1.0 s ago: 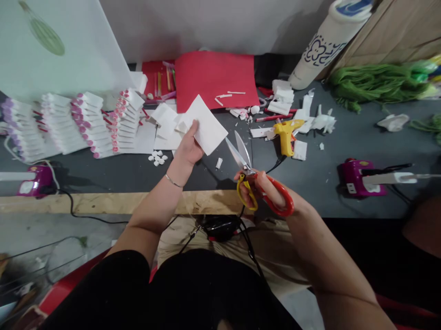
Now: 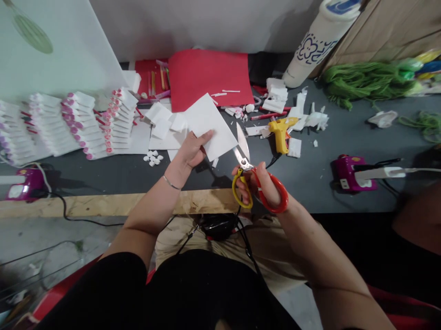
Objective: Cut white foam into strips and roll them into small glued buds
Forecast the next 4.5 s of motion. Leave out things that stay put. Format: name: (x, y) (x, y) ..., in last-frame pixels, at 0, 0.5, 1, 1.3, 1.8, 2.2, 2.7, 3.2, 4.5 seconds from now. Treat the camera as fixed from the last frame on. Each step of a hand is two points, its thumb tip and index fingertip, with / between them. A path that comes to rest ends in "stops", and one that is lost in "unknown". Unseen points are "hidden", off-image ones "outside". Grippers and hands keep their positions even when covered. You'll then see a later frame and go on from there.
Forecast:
white foam sheet: (211, 127) (212, 130) (215, 130) (216, 130) (218, 131) (217, 131) (216, 131) (219, 133) (220, 133)
left hand: (216, 129)/(213, 125) (218, 131)/(214, 126) (223, 137)/(217, 131) (226, 142)/(221, 134) (227, 141)/(222, 133) (225, 144)/(222, 134) (224, 143)/(222, 134) (228, 149)/(224, 140) (228, 148)/(226, 138)
right hand: (254, 161)/(233, 176) (252, 162)/(233, 178) (254, 164)/(233, 176) (260, 164)/(232, 175) (266, 161)/(234, 172) (265, 160)/(233, 175) (262, 161)/(235, 176) (263, 159)/(232, 175) (264, 162)/(242, 174)

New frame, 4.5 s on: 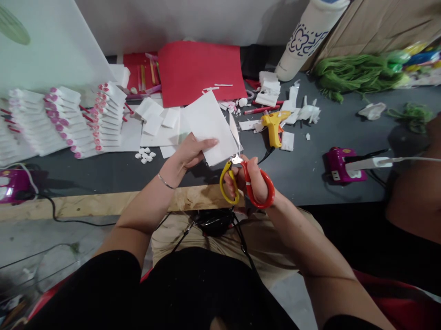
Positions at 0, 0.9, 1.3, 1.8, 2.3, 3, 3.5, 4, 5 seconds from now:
scissors with red and yellow handles: (238, 159) (245, 157) (245, 157) (244, 155) (244, 154) (245, 152) (247, 151) (279, 137) (293, 133)
white foam sheet: (212, 128) (215, 132) (215, 132) (220, 141) (219, 140) (221, 144) (221, 147) (216, 134) (205, 119)
left hand: (220, 143)/(218, 133) (226, 150)/(225, 141) (226, 151)/(226, 142) (226, 162)/(227, 151) (227, 162)/(227, 154) (227, 165)/(227, 160) (228, 166)/(229, 163) (223, 149)/(222, 142) (209, 128)/(214, 118)
right hand: (254, 155)/(235, 169) (255, 150)/(236, 152) (254, 152)/(238, 151) (255, 153)/(238, 145) (256, 151)/(239, 147) (261, 146)/(240, 144) (265, 145)/(240, 144) (264, 146)/(273, 131) (287, 140)/(295, 131)

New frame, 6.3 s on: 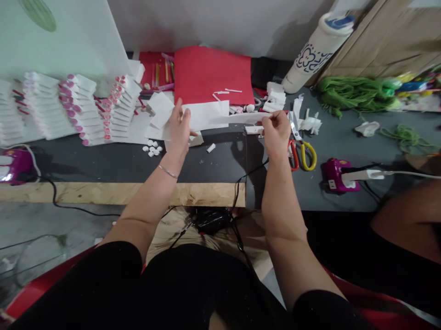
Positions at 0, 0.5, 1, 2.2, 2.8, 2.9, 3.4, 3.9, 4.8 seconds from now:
white foam sheet: (248, 118) (233, 137) (211, 154) (206, 166) stops
left hand: (186, 103)/(186, 106) (236, 140)/(234, 119) (196, 155)/(201, 159) (186, 168)/(181, 173) (186, 169)/(178, 177) (186, 169)/(179, 177) (187, 170)/(179, 177) (187, 170)/(177, 177) (222, 197)/(227, 174)
right hand: (261, 120)/(264, 121) (239, 139)/(244, 139) (219, 149)/(215, 144) (226, 166)/(230, 174) (224, 170)/(226, 173) (225, 170)/(228, 174) (222, 169)/(231, 177) (224, 171)/(232, 178) (227, 169)/(232, 171)

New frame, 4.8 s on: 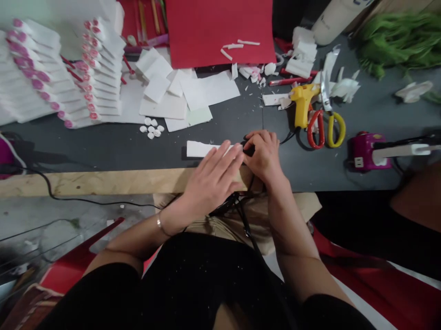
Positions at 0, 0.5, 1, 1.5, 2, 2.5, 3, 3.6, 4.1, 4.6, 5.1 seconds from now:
scissors with red and yellow handles: (326, 108) (326, 108) (326, 108) (326, 108) (326, 106) (324, 109) (301, 98) (294, 110) (268, 152) stops
white foam sheet: (212, 150) (214, 153) (214, 153) (214, 152) (220, 144) (238, 118) (259, 113) (212, 104) (213, 103) (216, 106) (219, 107)
left hand: (237, 182)/(243, 155) (234, 182)/(229, 155) (218, 182)/(216, 156) (202, 179)/(197, 156) (200, 150)/(200, 145) (233, 143)/(231, 129) (263, 144)/(251, 122) (222, 102)/(232, 101) (222, 97)/(231, 102) (222, 100)/(233, 104) (227, 101)/(236, 106)
right hand: (237, 149)/(243, 151) (233, 157)/(233, 149) (211, 187)/(220, 153) (230, 173)/(240, 148) (316, 133)/(311, 127) (314, 130)/(342, 117) (269, 113)/(281, 98) (323, 107)/(268, 119) (286, 154)/(247, 169) (288, 152)/(255, 171) (289, 152)/(252, 172)

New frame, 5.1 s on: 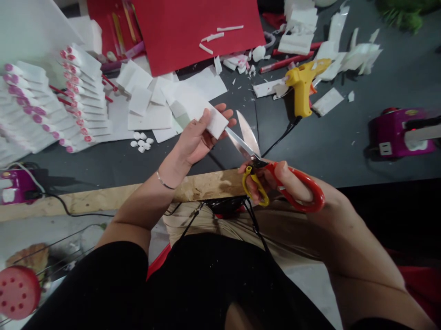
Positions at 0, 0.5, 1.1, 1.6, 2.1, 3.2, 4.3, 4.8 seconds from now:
scissors with red and yellow handles: (257, 161) (256, 160) (257, 162) (259, 164) (261, 162) (271, 162) (265, 164) (267, 165)
white foam sheet: (205, 111) (211, 117) (213, 117) (214, 114) (218, 118) (222, 119) (224, 120) (226, 122)
left hand: (211, 105)/(224, 107) (236, 131)/(235, 126) (234, 134)/(233, 129) (232, 131)/(232, 130) (231, 126)/(229, 130) (240, 138)/(233, 144) (238, 133)/(235, 132) (240, 136)/(235, 137)
right hand: (276, 162)/(244, 180) (274, 155)/(234, 172) (269, 153)/(239, 176) (267, 160)/(237, 178) (276, 161)/(240, 177) (276, 156)/(238, 174) (273, 160)/(231, 173) (274, 158)/(233, 177)

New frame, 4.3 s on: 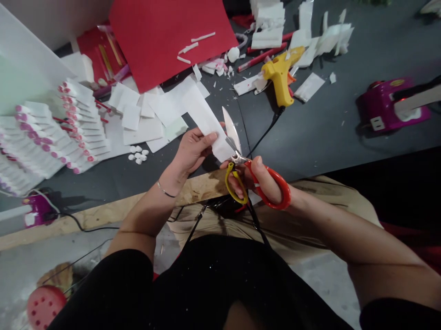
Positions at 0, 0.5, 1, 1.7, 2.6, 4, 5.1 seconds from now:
white foam sheet: (207, 124) (209, 125) (208, 124) (209, 129) (210, 131) (210, 137) (213, 141)
left hand: (221, 134)/(221, 132) (222, 136)/(222, 137) (221, 137)/(221, 134) (217, 131)/(222, 133) (221, 132)/(223, 133) (216, 126)/(219, 127) (215, 126)/(216, 129)
right hand: (253, 155)/(222, 172) (254, 152)/(224, 175) (253, 155)/(229, 178) (248, 165)/(239, 174) (245, 159)/(236, 167) (245, 161)/(226, 155) (245, 160)/(226, 147)

